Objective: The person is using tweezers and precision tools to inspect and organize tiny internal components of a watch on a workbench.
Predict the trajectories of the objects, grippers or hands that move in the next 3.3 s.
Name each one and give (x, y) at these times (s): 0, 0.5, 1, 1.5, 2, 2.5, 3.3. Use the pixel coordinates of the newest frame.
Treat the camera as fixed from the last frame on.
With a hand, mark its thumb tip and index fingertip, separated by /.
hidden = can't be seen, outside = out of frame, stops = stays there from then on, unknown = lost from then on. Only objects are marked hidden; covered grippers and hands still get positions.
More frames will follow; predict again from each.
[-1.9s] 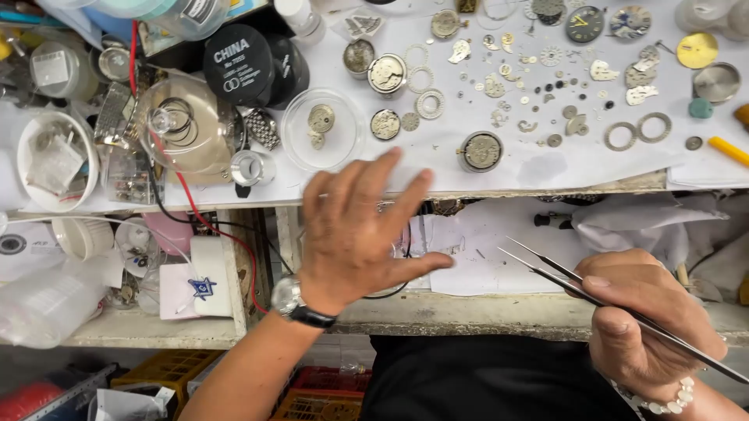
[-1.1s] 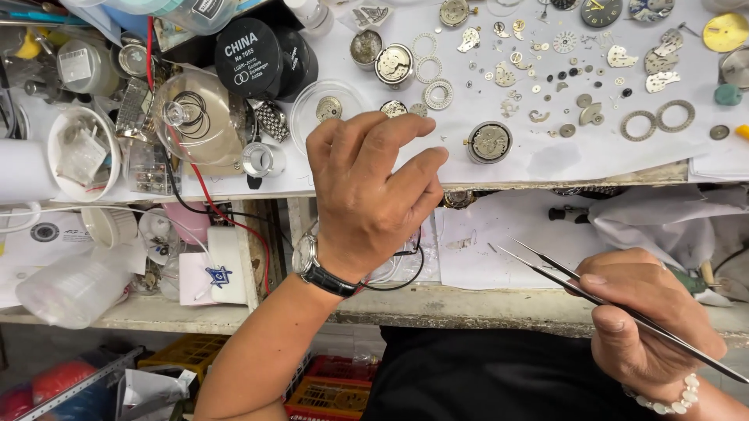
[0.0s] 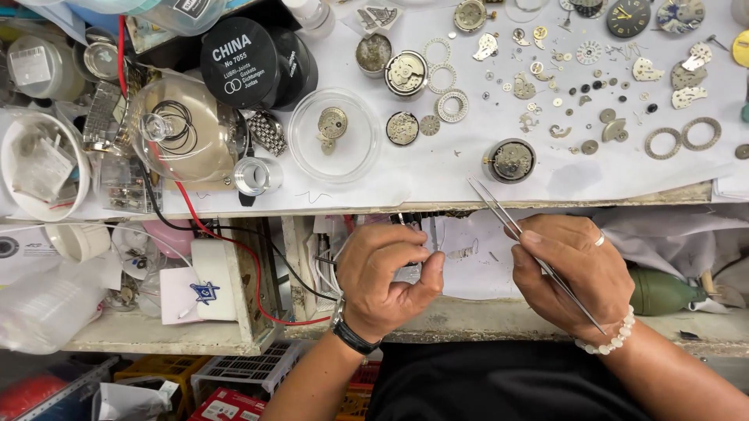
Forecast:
metal tweezers: (536, 255) (534, 254) (554, 273) (535, 273) (531, 270) (539, 269) (460, 297)
left hand: (440, 255)/(421, 251) (445, 244)/(429, 240) (451, 243)/(439, 230) (455, 242)/(443, 230) (457, 242)/(445, 230) (459, 240)/(447, 229) (441, 295)/(459, 285)
right hand: (524, 244)/(528, 238) (521, 239)/(525, 240) (543, 267)/(549, 257) (515, 255)/(523, 254) (518, 260)/(519, 254) (525, 253)/(529, 253) (489, 370)/(505, 328)

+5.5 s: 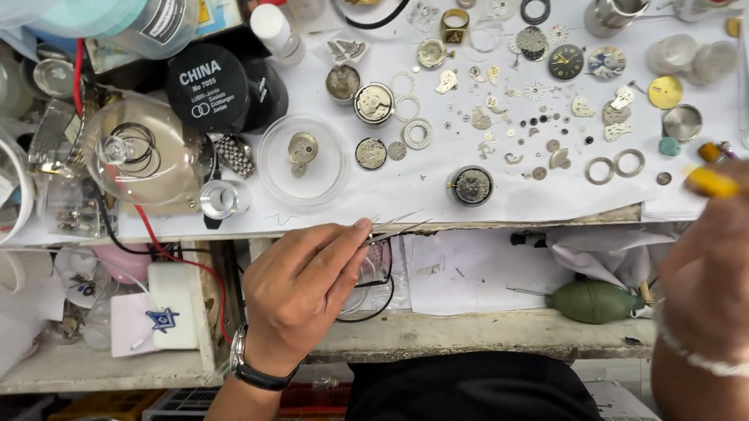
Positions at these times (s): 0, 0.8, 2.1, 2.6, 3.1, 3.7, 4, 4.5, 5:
metal tweezers: (345, 244) (358, 234) stops
yellow-handled precision tool: (713, 182) (480, 227) (477, 224) (475, 223) (475, 225) (465, 230) stops
left hand: (361, 240)/(362, 224) (358, 226)/(380, 223) (373, 222)/(384, 221) (370, 224)/(384, 221) (367, 224)/(384, 220) stops
right hand: (718, 214)/(725, 209) (492, 222)/(487, 233) (485, 228)/(480, 231) (483, 229)/(479, 230) (486, 221)/(484, 227) stops

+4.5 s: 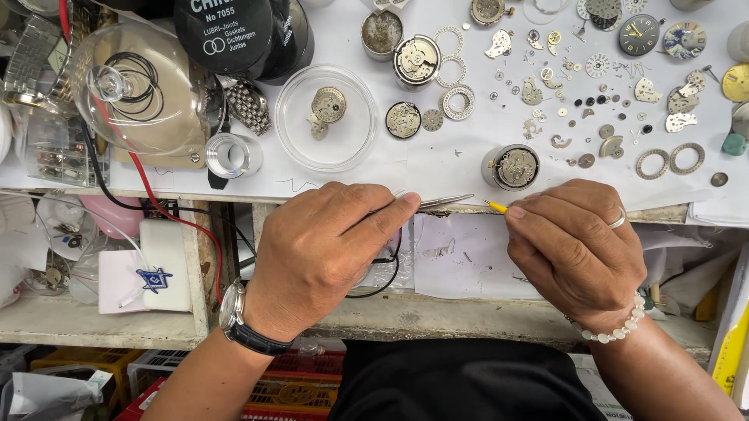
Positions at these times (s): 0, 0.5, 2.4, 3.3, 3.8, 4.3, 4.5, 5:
metal tweezers: (386, 214) (386, 213) (391, 231) (598, 358) (614, 267) (611, 269) (597, 267) (593, 263)
yellow-handled precision tool: (514, 213) (513, 212) outside outside stops
left hand: (387, 197)/(410, 202) (388, 200)/(410, 201) (391, 233)/(403, 211) (588, 368)/(572, 341) (491, 241)/(475, 216) (483, 238)/(471, 219) stops
right hand: (517, 209)/(515, 216) (517, 209)/(514, 216) outside (580, 389)/(621, 360) (593, 249)/(619, 243) (587, 238)/(601, 242) (582, 232)/(584, 240) (582, 225)/(580, 239)

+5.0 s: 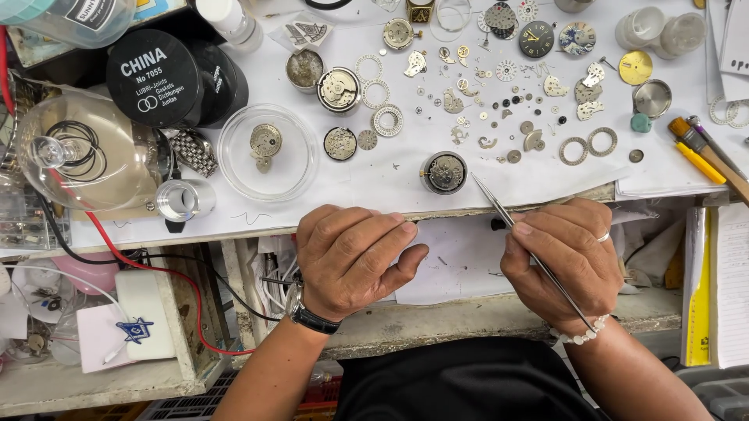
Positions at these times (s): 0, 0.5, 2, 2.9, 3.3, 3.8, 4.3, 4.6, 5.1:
metal tweezers: (532, 253) (533, 269) (487, 268) (486, 268) (481, 265) (482, 267) (482, 266) (483, 266) (490, 267)
left hand: (424, 244)/(412, 229) (426, 249)/(414, 228) (427, 242)/(420, 216) stops
right hand: (518, 219)/(517, 233) (511, 248)/(517, 252) (472, 244)/(473, 256) (472, 244)/(472, 256) (468, 247)/(469, 257) (469, 245)/(470, 257) (471, 245)/(470, 256) (472, 246)/(471, 255) (477, 244)/(476, 257)

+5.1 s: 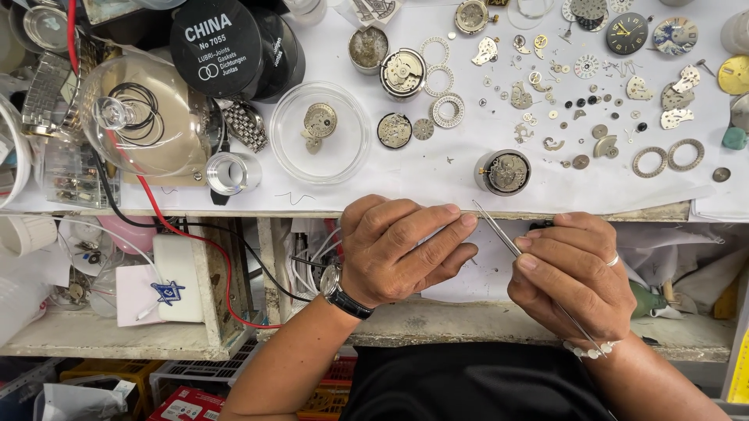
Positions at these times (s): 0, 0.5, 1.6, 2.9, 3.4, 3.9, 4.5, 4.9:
metal tweezers: (540, 277) (529, 276) (529, 271) (529, 269) (566, 282) (592, 271) (586, 269) (586, 268)
right hand: (527, 251)/(526, 265) (512, 260)/(506, 270) (516, 247)/(516, 257) (516, 239)/(519, 255) (550, 277)/(564, 270) (569, 247)/(583, 250) (566, 244)/(575, 247) (566, 244)/(574, 246)

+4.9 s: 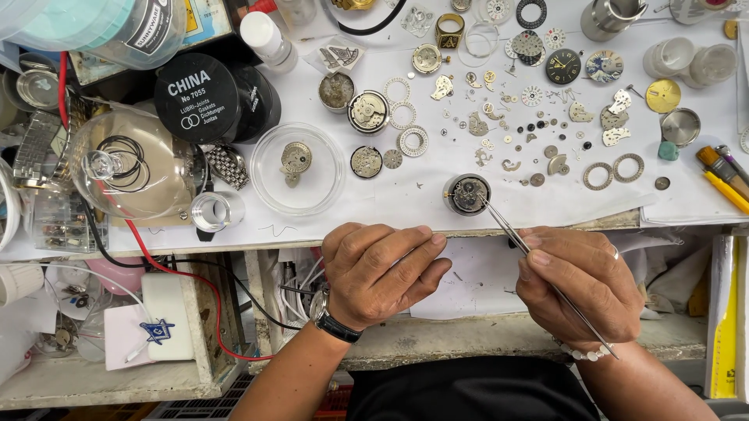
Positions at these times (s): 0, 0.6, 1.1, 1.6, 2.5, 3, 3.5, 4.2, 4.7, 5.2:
metal tweezers: (550, 278) (550, 279) (550, 278) (551, 280) (644, 259) (645, 217) (633, 215) (634, 215) (631, 216) (632, 226)
left hand: (448, 258)/(442, 241) (449, 258)/(442, 241) (449, 257)/(443, 241) (448, 258)/(444, 242) (508, 216)/(451, 132) (485, 198)/(452, 127) (494, 206)/(445, 132) stops
right hand: (530, 258)/(537, 259) (530, 257)/(537, 260) (529, 257)/(538, 261) (529, 260)/(541, 264) (597, 228)/(615, 215) (588, 206)/(597, 193) (579, 203)/(585, 193) (583, 201)/(588, 195) (580, 203)/(585, 196) (578, 205)/(583, 199)

